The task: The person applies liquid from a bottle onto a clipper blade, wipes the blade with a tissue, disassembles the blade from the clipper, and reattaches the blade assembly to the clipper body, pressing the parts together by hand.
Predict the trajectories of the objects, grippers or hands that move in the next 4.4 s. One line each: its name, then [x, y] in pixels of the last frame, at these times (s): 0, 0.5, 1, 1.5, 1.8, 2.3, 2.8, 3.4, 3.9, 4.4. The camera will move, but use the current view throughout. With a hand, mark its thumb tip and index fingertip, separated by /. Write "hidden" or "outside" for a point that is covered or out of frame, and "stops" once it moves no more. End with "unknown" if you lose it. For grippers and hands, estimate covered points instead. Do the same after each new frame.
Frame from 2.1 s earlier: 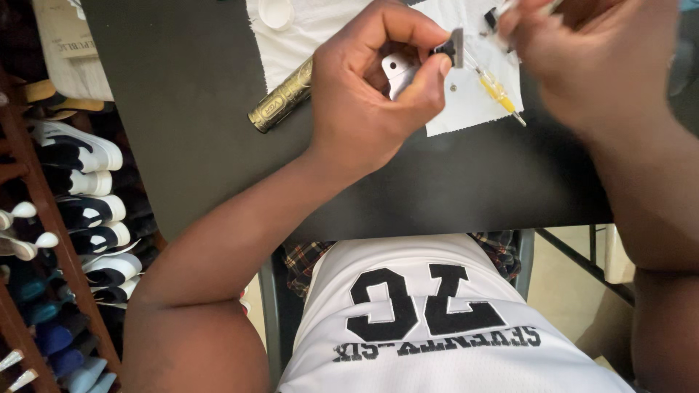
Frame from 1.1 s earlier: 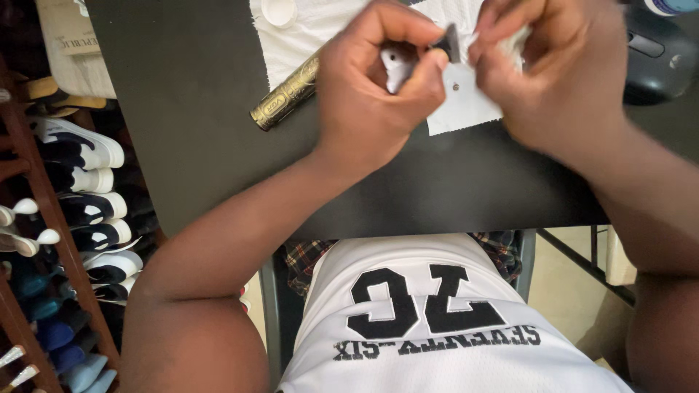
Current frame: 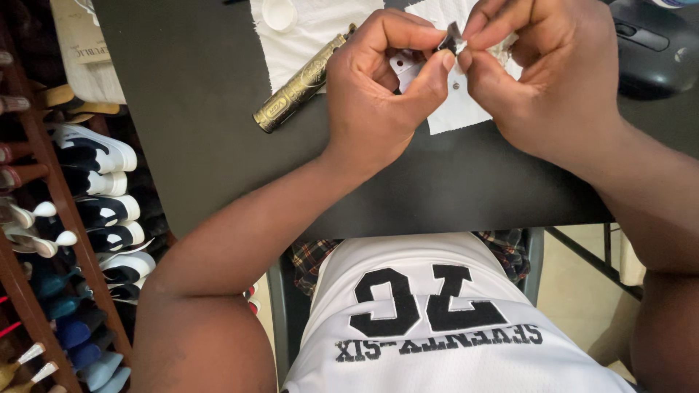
silver blade plate with two holes: [406, 70] [389, 60] [393, 61] [396, 62] [404, 71] [399, 64] [399, 65] [410, 80] [403, 71] hidden
small cutter blade with black plastic holder: [451, 39] [436, 26] [441, 26] [439, 24] [449, 36] [441, 35] [444, 37] [453, 54] [450, 51] [451, 42]
crumpled white tissue wad: [494, 49] [504, 17] [496, 20] [476, 41] [476, 42] [455, 58] [493, 41] [495, 51] hidden hidden
left hand: [444, 59]/[430, 48] [426, 46]/[418, 38] [430, 46]/[425, 40] [438, 49]/[426, 41] [447, 57]/[433, 46] [440, 54]/[427, 42] [441, 54]/[429, 41] [452, 74]/[437, 59] [444, 64]/[434, 52] [436, 49]/[438, 42]
right hand: [471, 54]/[482, 46] [501, 20]/[504, 25] [482, 44]/[491, 15] [479, 55]/[480, 37] [475, 59]/[484, 40] [462, 57]/[477, 50] [484, 59]/[492, 45] [473, 56]/[487, 47] unknown

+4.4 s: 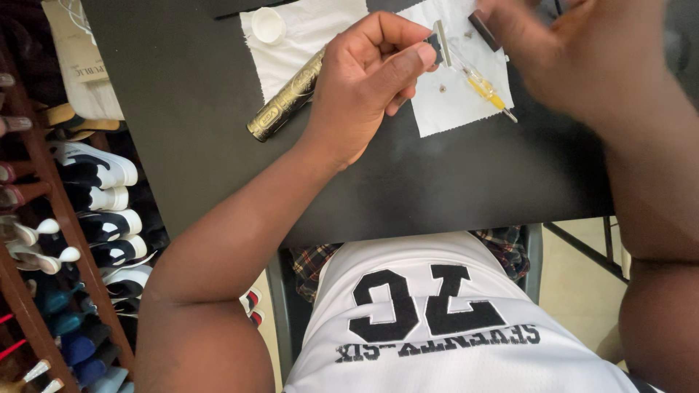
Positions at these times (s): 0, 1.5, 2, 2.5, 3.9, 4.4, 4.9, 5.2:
silver blade plate with two holes: hidden [433, 38] [432, 40] [432, 41] [437, 55] [433, 48] [440, 51] [441, 50]
small cutter blade with black plastic holder: [438, 46] [476, 6] hidden hidden hidden hidden hidden hidden
left hand: [424, 53]/[426, 47] [426, 64]/[420, 26] [426, 66]/[426, 24] [423, 66]/[427, 24] [423, 78]/[423, 22] [426, 73]/[430, 30] [429, 69]/[429, 21] [429, 71]/[431, 18]

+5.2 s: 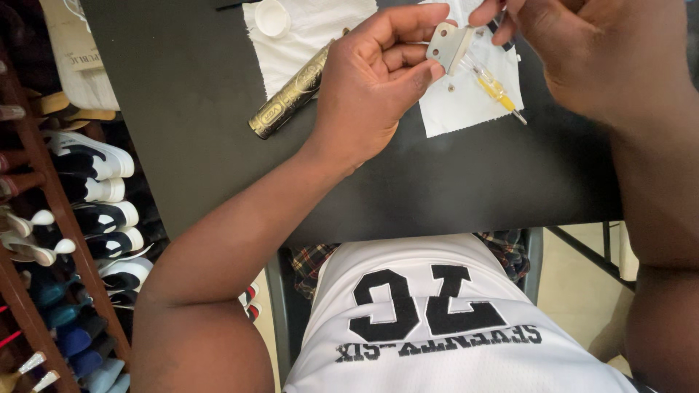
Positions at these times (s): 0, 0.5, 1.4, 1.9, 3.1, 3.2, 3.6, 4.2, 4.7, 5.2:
silver blade plate with two holes: [449, 47] [453, 45] [444, 25] [441, 28] [439, 37] [438, 38] [443, 42] [441, 41] [432, 33] [434, 38]
small cutter blade with black plastic holder: hidden [475, 26] [458, 35] [452, 34] [449, 42] [447, 42] [452, 45] [448, 45] [439, 36] [441, 41]
left hand: [435, 68]/[439, 13] [442, 66]/[443, 25] [440, 53]/[431, 14] [436, 53]/[437, 15] [438, 55]/[442, 1] [436, 51]/outside [438, 58]/[444, 6] [431, 54]/[437, 6] [426, 50]/[436, 3] [426, 48]/outside
right hand: [525, 11]/[511, 32] [500, 24]/[495, 25] [466, 44]/[471, 21] [475, 49]/[482, 24] [464, 48]/[450, 18] [463, 48]/[449, 18] [467, 51]/[455, 23] [468, 52]/[464, 24] [459, 43]/[455, 17] [460, 49]/[456, 11]

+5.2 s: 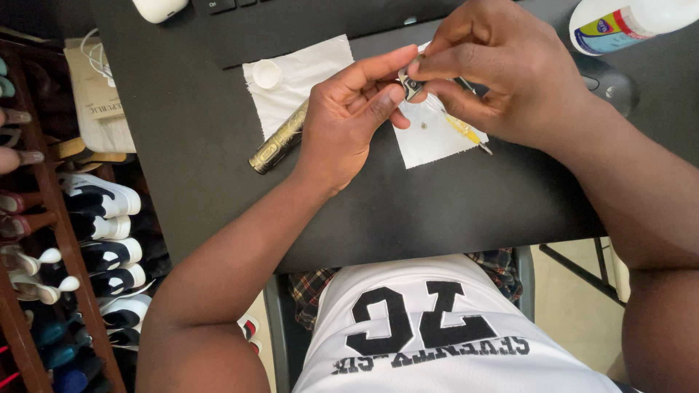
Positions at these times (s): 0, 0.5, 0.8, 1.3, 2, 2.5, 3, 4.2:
silver blade plate with two holes: [408, 84] [416, 85] [417, 81] [419, 78] [419, 81] [427, 80] [426, 72] [422, 74]
small cutter blade with black plastic holder: [414, 87] [421, 87] [424, 83] [426, 81] [425, 83] [430, 85] [433, 66] [430, 76]
left hand: [402, 93]/[411, 51] [406, 93]/[415, 56] [406, 92]/[418, 55] [405, 92]/[415, 61] [406, 90]/[415, 71] [396, 85]/[420, 74] [410, 96]/[421, 68] [420, 112]/[413, 61]
right hand: [431, 93]/[423, 64] [438, 93]/[437, 70] [441, 85]/[447, 66] [447, 82]/[448, 65] [437, 88]/[448, 77] [440, 90]/[456, 76] [436, 80]/[458, 65] [441, 88]/[459, 76]

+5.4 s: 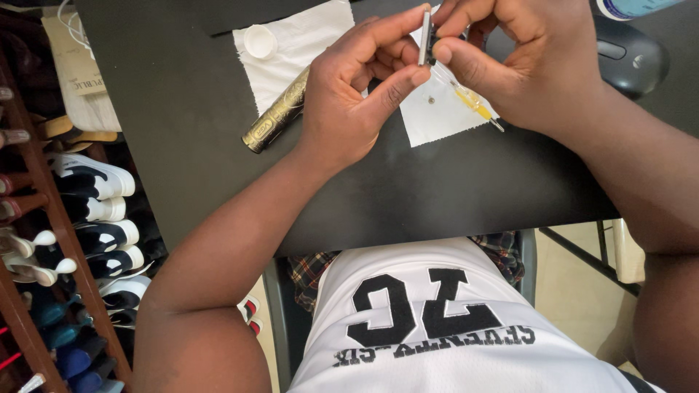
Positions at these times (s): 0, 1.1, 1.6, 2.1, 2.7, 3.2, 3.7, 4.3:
small cutter blade with black plastic holder: [431, 44] [434, 43] [432, 41] [434, 41] [432, 41] [431, 31] [424, 37] [417, 45]
left hand: [424, 77]/[418, 23] [425, 79]/[420, 23] [423, 77]/[417, 23] [425, 81]/[417, 25] [424, 79]/[417, 24] [423, 72]/[413, 23] [409, 56]/[411, 31] [405, 46]/[411, 17]
right hand: [448, 45]/[456, 40] [451, 43]/[457, 36] [445, 48]/[458, 40] [455, 49]/[466, 37] [447, 56]/[463, 39] [441, 52]/[461, 38] [439, 65]/[453, 33] [428, 40]/[429, 33]

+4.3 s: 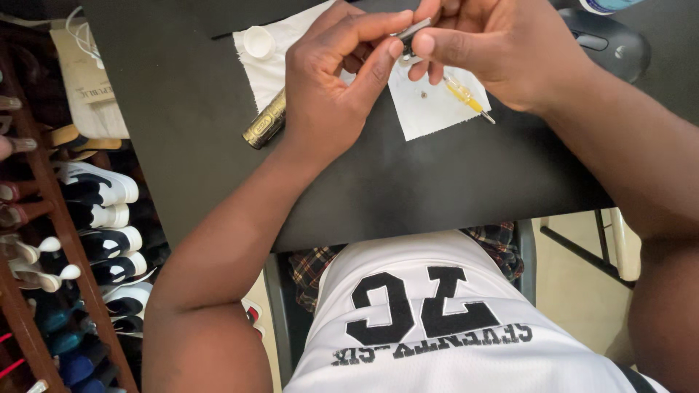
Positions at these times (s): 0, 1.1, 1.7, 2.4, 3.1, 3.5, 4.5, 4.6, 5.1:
gold clipper body: hidden [311, 65] [339, 87] [379, 93] [379, 93] [379, 92] [349, 83] stops
silver blade plate with two holes: [413, 37] [440, 34] [426, 31] [445, 31] [444, 31] [439, 35] [436, 44] [431, 49] [430, 52]
small cutter blade with black plastic holder: [410, 44] [444, 32] [431, 25] [451, 30] [450, 30] [445, 34] [438, 41] [433, 47] [430, 50]
left hand: [398, 45]/[403, 17] [339, 68]/[294, 47] [372, 94]/[328, 61] [417, 111]/[376, 84] [423, 113]/[378, 84] [425, 109]/[380, 82] [405, 68]/[391, 61] [409, 73]/[398, 54] [406, 67]/[397, 59]
right hand: [420, 38]/[421, 32] [429, 23]/[423, 27] [461, 9]/[452, 24] [488, 13]/[489, 44] [489, 19]/[475, 32] [484, 24]/[469, 31] [475, 33]/[459, 29] [467, 43]/[453, 34] [456, 54]/[450, 35]

